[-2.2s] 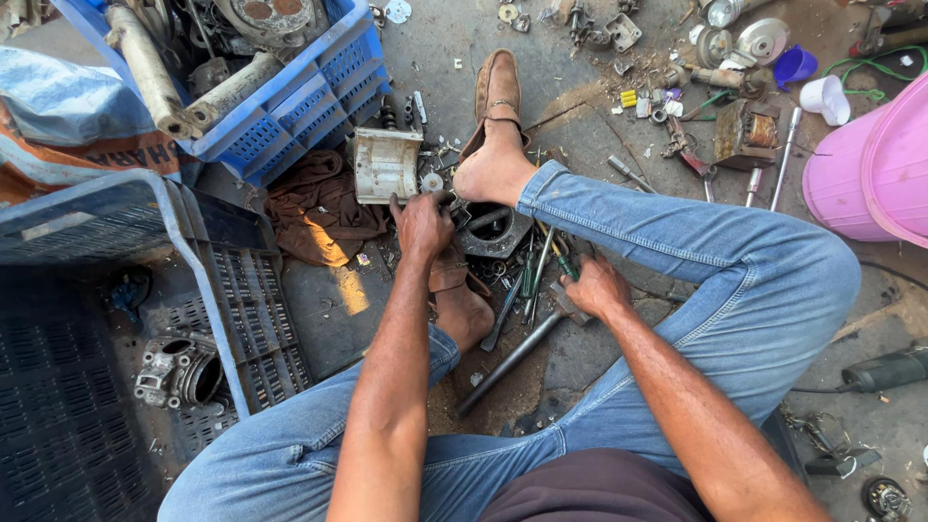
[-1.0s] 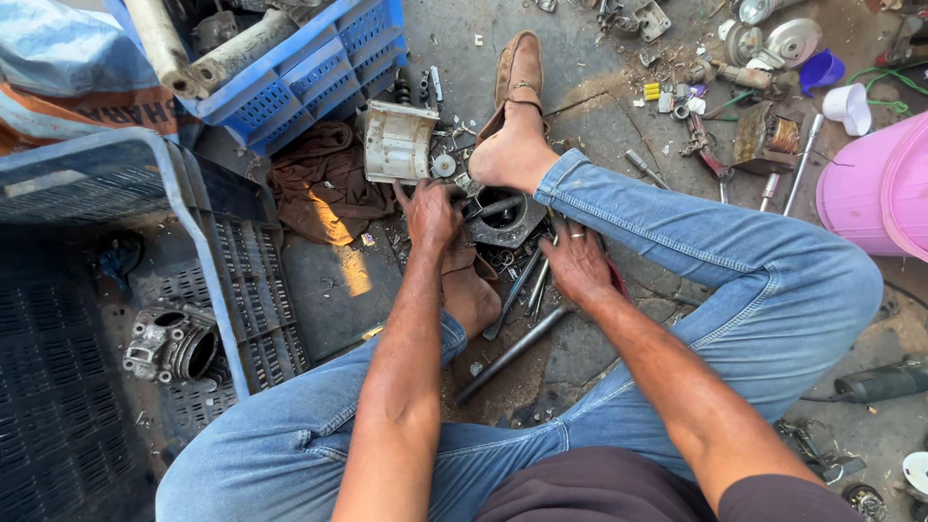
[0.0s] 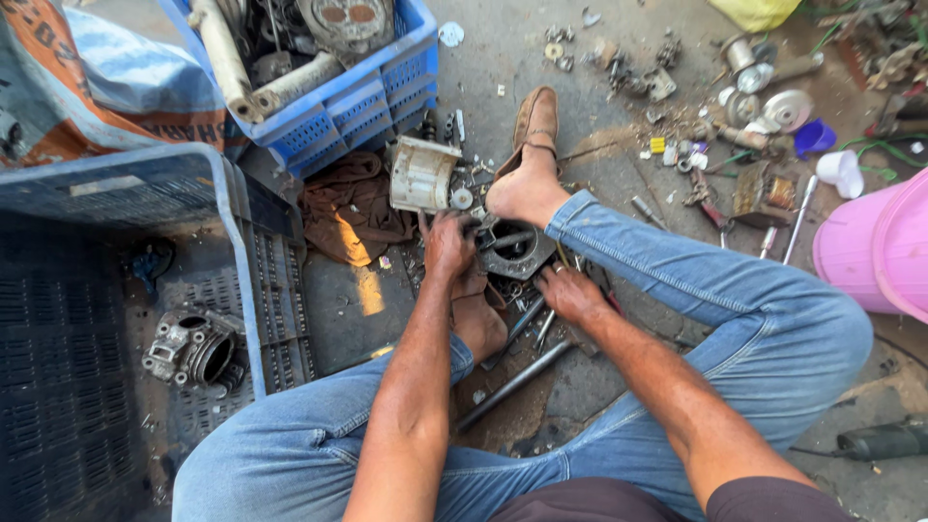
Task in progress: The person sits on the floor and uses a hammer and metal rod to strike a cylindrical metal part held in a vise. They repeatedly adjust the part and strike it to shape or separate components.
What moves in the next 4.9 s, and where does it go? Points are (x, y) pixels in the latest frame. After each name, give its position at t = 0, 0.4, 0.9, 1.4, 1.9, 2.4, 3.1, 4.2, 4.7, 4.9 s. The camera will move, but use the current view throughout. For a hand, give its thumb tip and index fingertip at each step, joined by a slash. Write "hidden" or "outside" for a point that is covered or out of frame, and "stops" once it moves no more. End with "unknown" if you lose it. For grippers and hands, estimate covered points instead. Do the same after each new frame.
thick steel punch rod: (518, 328) (543, 339) (558, 290) (526, 233) (518, 234) (519, 234) (523, 221) (518, 206) (505, 205) (504, 204)
left hand: (475, 233)/(478, 224) (476, 231)/(479, 223) (477, 235)/(474, 221) (482, 239)/(480, 225) (479, 238)/(482, 229) (479, 236)/(480, 228) (476, 239)/(478, 226) (550, 205)/(531, 192) (539, 195)/(517, 197) (536, 198)/(516, 194)
right hand: (556, 291)/(546, 281) (561, 347)/(562, 333) (543, 298)/(549, 280) (532, 235)/(548, 213) (524, 234)/(530, 215) (525, 236)/(534, 212) (522, 223)/(549, 205) (542, 265)/(562, 254) (540, 354)/(567, 366) (535, 345)/(556, 361)

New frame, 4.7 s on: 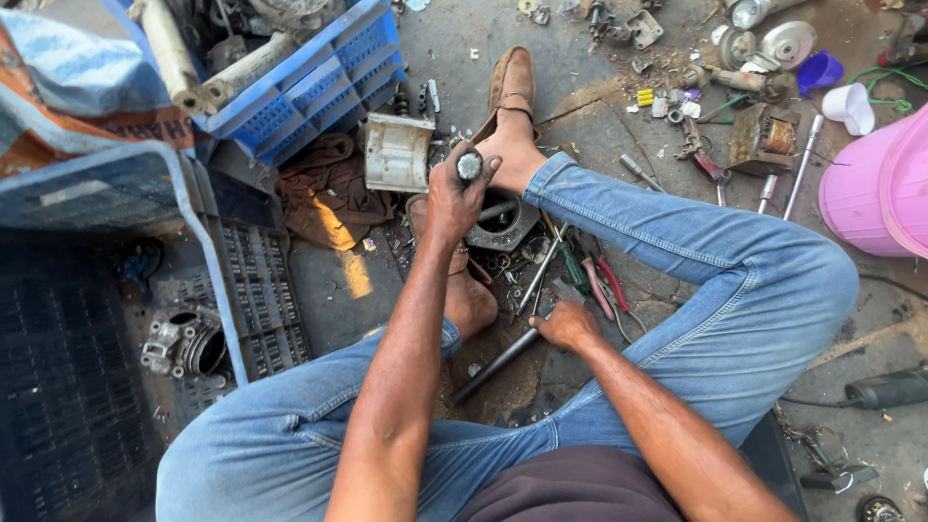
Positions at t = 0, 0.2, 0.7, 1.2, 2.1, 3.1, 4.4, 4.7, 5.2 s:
hammer with a metal handle: (519, 345) (519, 345) (519, 345) (519, 345) (519, 345) (526, 353) (480, 273) (525, 227) (531, 248)
left hand: (498, 159)/(477, 163) (495, 162)/(475, 160) (487, 163)/(466, 162) (488, 167)/(468, 163) (481, 183)/(469, 163) (484, 193)/(470, 159) (477, 197)/(472, 178) (483, 198)/(472, 182) (480, 192)/(477, 175)
right hand: (530, 321)/(560, 330) (524, 312)/(548, 325) (464, 222)/(486, 204) (453, 217)/(472, 203) (459, 216)/(474, 195) (544, 309)/(551, 314) (516, 245)/(512, 178) (544, 226)/(559, 142) (548, 248)/(563, 179)

